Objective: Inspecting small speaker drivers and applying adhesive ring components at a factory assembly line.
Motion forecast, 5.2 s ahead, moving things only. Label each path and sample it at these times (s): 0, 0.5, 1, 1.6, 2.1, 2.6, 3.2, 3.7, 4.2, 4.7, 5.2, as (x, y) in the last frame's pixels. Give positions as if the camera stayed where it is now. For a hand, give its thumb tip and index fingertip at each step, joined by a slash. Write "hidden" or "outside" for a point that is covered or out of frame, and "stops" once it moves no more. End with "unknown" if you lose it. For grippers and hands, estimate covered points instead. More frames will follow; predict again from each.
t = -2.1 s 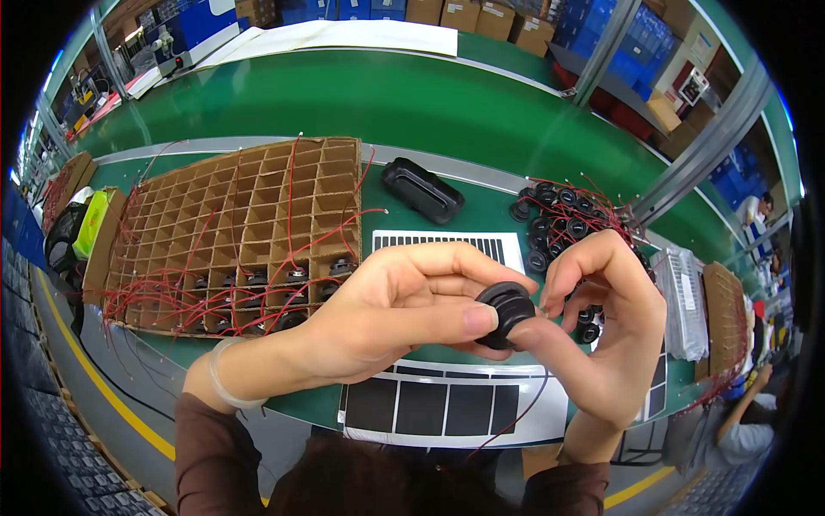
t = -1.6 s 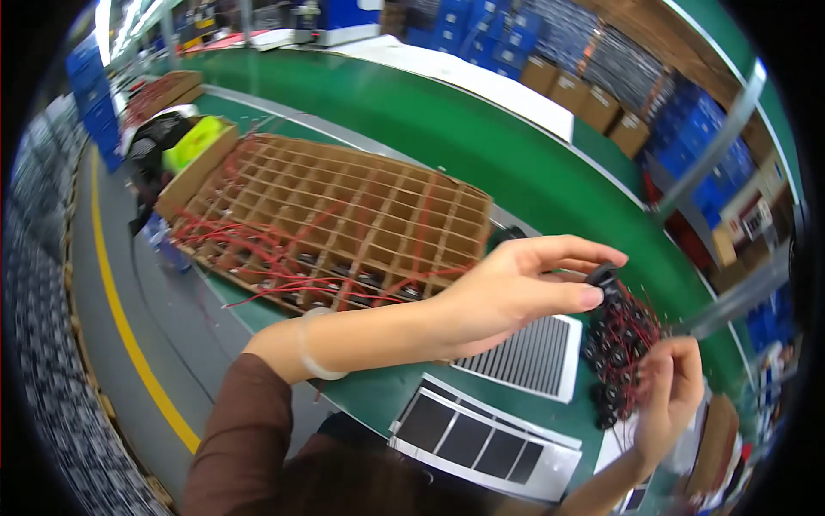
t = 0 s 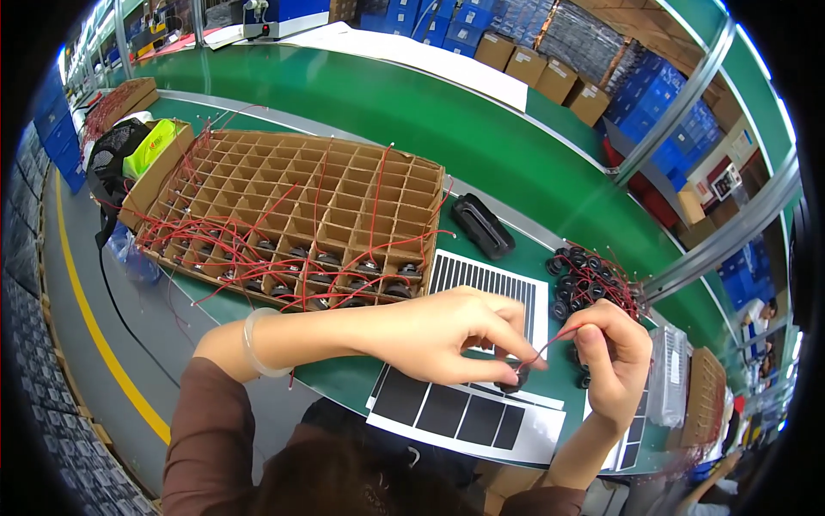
small black speaker driver with red wire: (513, 375) (505, 385) (236, 88) (217, 147) (215, 155) (216, 158) hidden hidden hidden hidden hidden
left hand: (508, 378)/(537, 365) (512, 388)/(519, 384) (227, 82)/(233, 80) (213, 142)/(215, 142) (210, 143)/(216, 145) (214, 146)/(218, 148) (214, 156)/(211, 156) (429, 278)/(422, 264) (474, 425)/(500, 392) (464, 423)/(495, 392) (466, 422)/(495, 390)
right hand: (583, 323)/(569, 329) (575, 375)/(564, 369) (626, 320)/(626, 296) (606, 319)/(603, 297) (601, 323)/(597, 300) (586, 335)/(585, 316) (582, 348)/(577, 331) (622, 259)/(623, 259) (612, 347)/(616, 338) (602, 359)/(605, 343) (633, 330)/(634, 326)

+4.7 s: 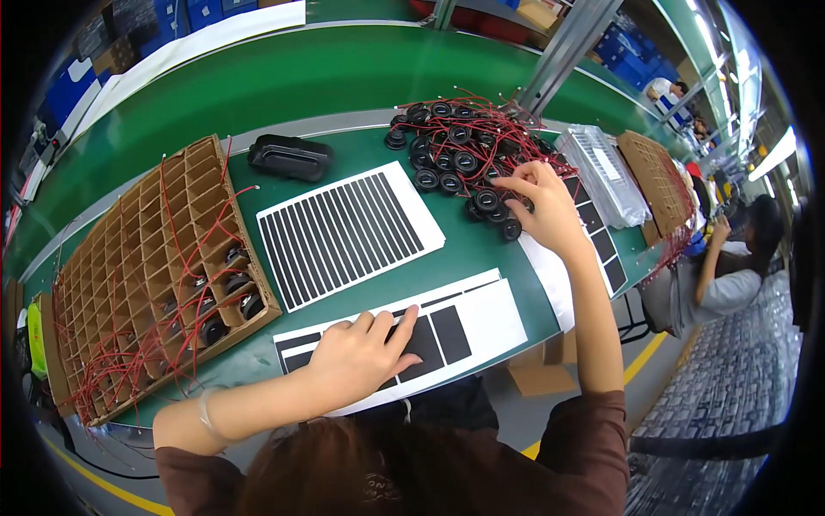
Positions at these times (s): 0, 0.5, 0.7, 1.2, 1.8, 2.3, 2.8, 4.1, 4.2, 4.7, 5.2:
small black speaker driver with red wire: hidden (511, 158) (549, 128) (395, 319) (393, 294) (389, 300) hidden (397, 295) (396, 301) (374, 302) (347, 254)
thin black adhesive strip: (404, 212) (404, 212) (404, 212) (404, 212) (404, 212) (404, 212) (403, 213) (493, 270) (454, 274) (410, 289) (389, 232)
left hand: (408, 361)/(412, 313) (410, 359)/(411, 311) (409, 358)/(410, 310) (411, 348)/(417, 291) (398, 318)/(395, 280) (398, 318)/(391, 286) unknown
right hand: (516, 203)/(508, 185) (531, 155)/(530, 149) (568, 132)/(557, 133) (439, 314)/(433, 318) (444, 269)/(439, 264) (394, 170)/(396, 168) (395, 168)/(400, 166) (531, 249)/(538, 230) (493, 273)/(500, 251) (434, 243)/(436, 198) (418, 241)/(423, 240)

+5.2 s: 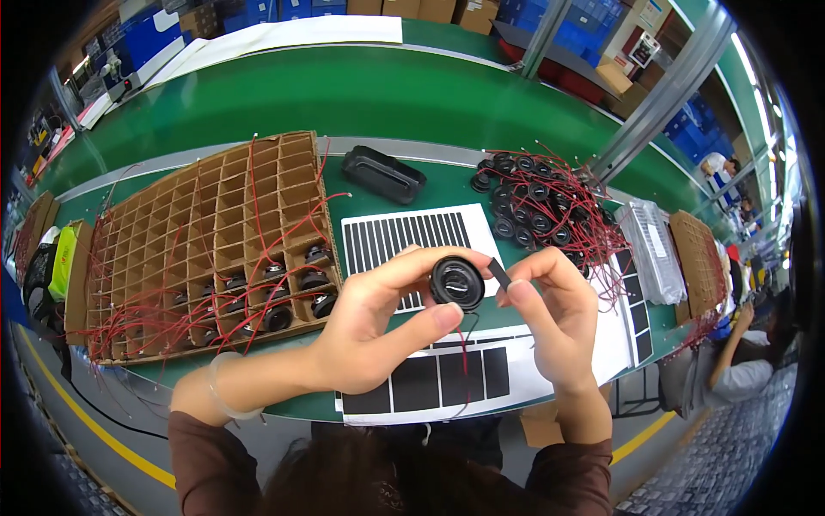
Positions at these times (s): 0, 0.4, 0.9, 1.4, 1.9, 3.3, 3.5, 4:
small black speaker driver with red wire: (456, 284) (432, 234) (483, 259) (469, 238) (481, 257) (478, 254) (481, 259) (471, 251)
thin black adhesive strip: (500, 275) (569, 284) (530, 259) (532, 272) (495, 269) (492, 272) (500, 266) (484, 254)
left hand: (454, 315)/(472, 262) (429, 253)/(452, 207) (452, 239)/(479, 240) (457, 241)/(473, 220) (461, 255)/(469, 237) (463, 285)/(451, 235) (462, 287)/(452, 234) (454, 262)/(455, 233)
right hand: (512, 286)/(513, 285) (575, 278)/(576, 275) (497, 274)/(520, 258) (531, 268)/(541, 262) (509, 279)/(532, 265) (508, 286)/(537, 265) (510, 279)/(529, 258) (501, 271)/(519, 252)

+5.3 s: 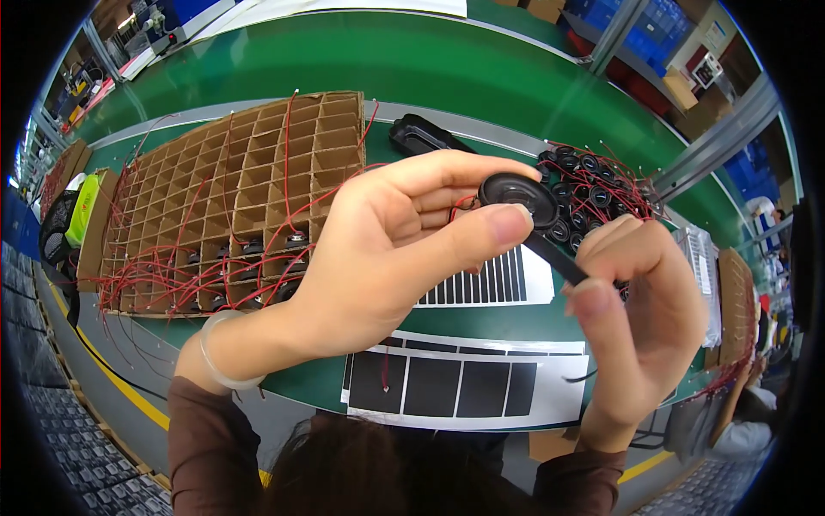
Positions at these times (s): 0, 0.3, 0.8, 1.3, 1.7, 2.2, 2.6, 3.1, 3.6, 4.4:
small black speaker driver with red wire: (518, 204) (534, 229) (544, 247) (517, 211) (521, 232) (531, 243) (529, 242) (504, 195) (520, 224) (524, 217)
thin black adhesive strip: (570, 268) (576, 265) (581, 277) (564, 226) (561, 296) (564, 281) (563, 283) (575, 251) (591, 260) (596, 279)
left hand: (512, 207)/(523, 176) (535, 231)/(543, 199) (544, 248)/(556, 214) (513, 202)/(526, 191) (510, 213)/(524, 184) (523, 318)/(535, 198) (514, 309)/(531, 189) (493, 217)/(514, 165) (517, 244)/(524, 182) (505, 246)/(528, 161)
right hand: (581, 292)/(596, 287) (598, 267)/(601, 265) (587, 275)/(598, 270) (596, 222)/(609, 170) (543, 326)/(583, 247) (569, 299)/(588, 274) (553, 300)/(585, 274) (594, 278)/(609, 251) (614, 268)/(624, 251) (610, 288)/(631, 275)

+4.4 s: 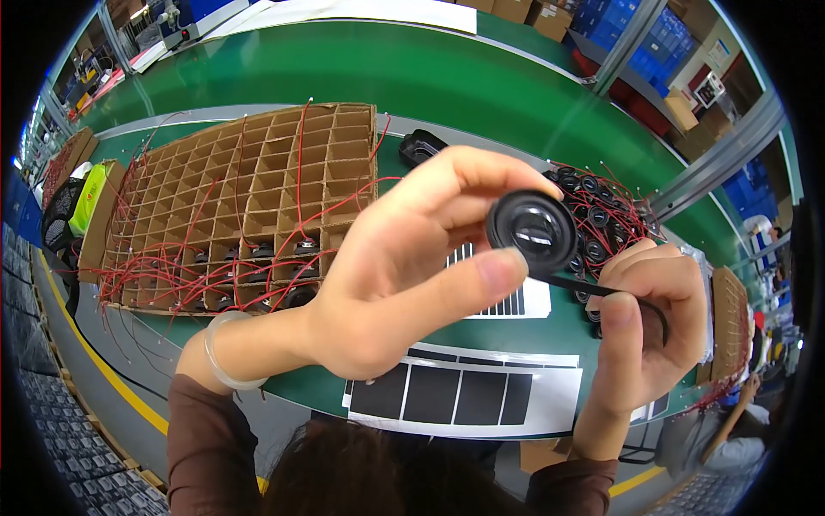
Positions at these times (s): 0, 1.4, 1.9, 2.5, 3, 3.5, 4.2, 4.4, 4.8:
small black speaker driver with red wire: (532, 233) (517, 214) (535, 245) (520, 211) (538, 239) (543, 261) (542, 261) (542, 249) (536, 250)
thin black adhesive strip: (593, 289) (583, 217) (577, 284) (559, 269) (572, 271) (579, 279) (586, 260) (581, 249) (549, 266)
left hand: (518, 257)/(537, 183) (504, 207)/(532, 184) (518, 227)/(536, 223) (514, 234)/(520, 181) (526, 270)/(533, 202) (537, 283)/(544, 221) (541, 277)/(545, 237) (540, 249)/(553, 238) (518, 228)/(534, 232)
right hand: (605, 297)/(624, 287) (583, 255)/(602, 186) (535, 285)/(579, 251) (578, 296)/(601, 284) (600, 268)/(609, 250) (590, 274)/(602, 255) (588, 271)/(593, 230) (610, 271)/(609, 200) (541, 288)/(577, 217)

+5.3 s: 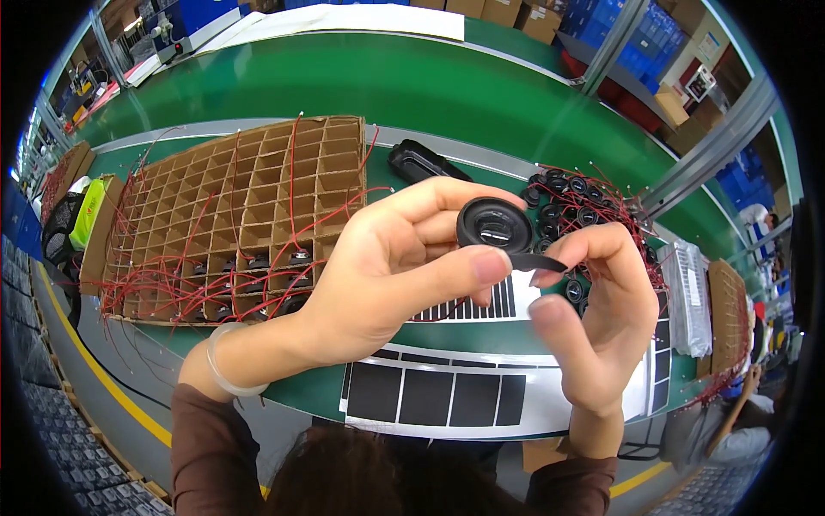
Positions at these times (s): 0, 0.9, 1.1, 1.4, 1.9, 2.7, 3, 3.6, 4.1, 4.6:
small black speaker driver with red wire: (495, 231) (503, 263) (509, 273) (507, 265) (509, 285) (487, 240) (505, 264) (527, 331) (525, 301) (531, 308)
thin black adhesive strip: (532, 262) (544, 293) (546, 302) (544, 301) (550, 310) (508, 279) (529, 302) (492, 342) (488, 311) (497, 295)
left hand: (500, 259)/(506, 203) (502, 287)/(500, 228) (508, 302)/(504, 231) (507, 295)/(503, 214) (505, 328)/(503, 224) (479, 292)/(464, 184) (484, 317)/(482, 212) (493, 388)/(501, 285) (498, 364)/(506, 259) (499, 333)/(501, 238)
right hand: (535, 310)/(560, 258) (554, 294)/(576, 277) (563, 294)/(581, 279) (562, 302)/(585, 284) (560, 303)/(583, 285) (579, 278)/(583, 226) (529, 306)/(540, 233) (576, 307)/(539, 264) (537, 360)/(530, 236) (579, 385)/(540, 255)

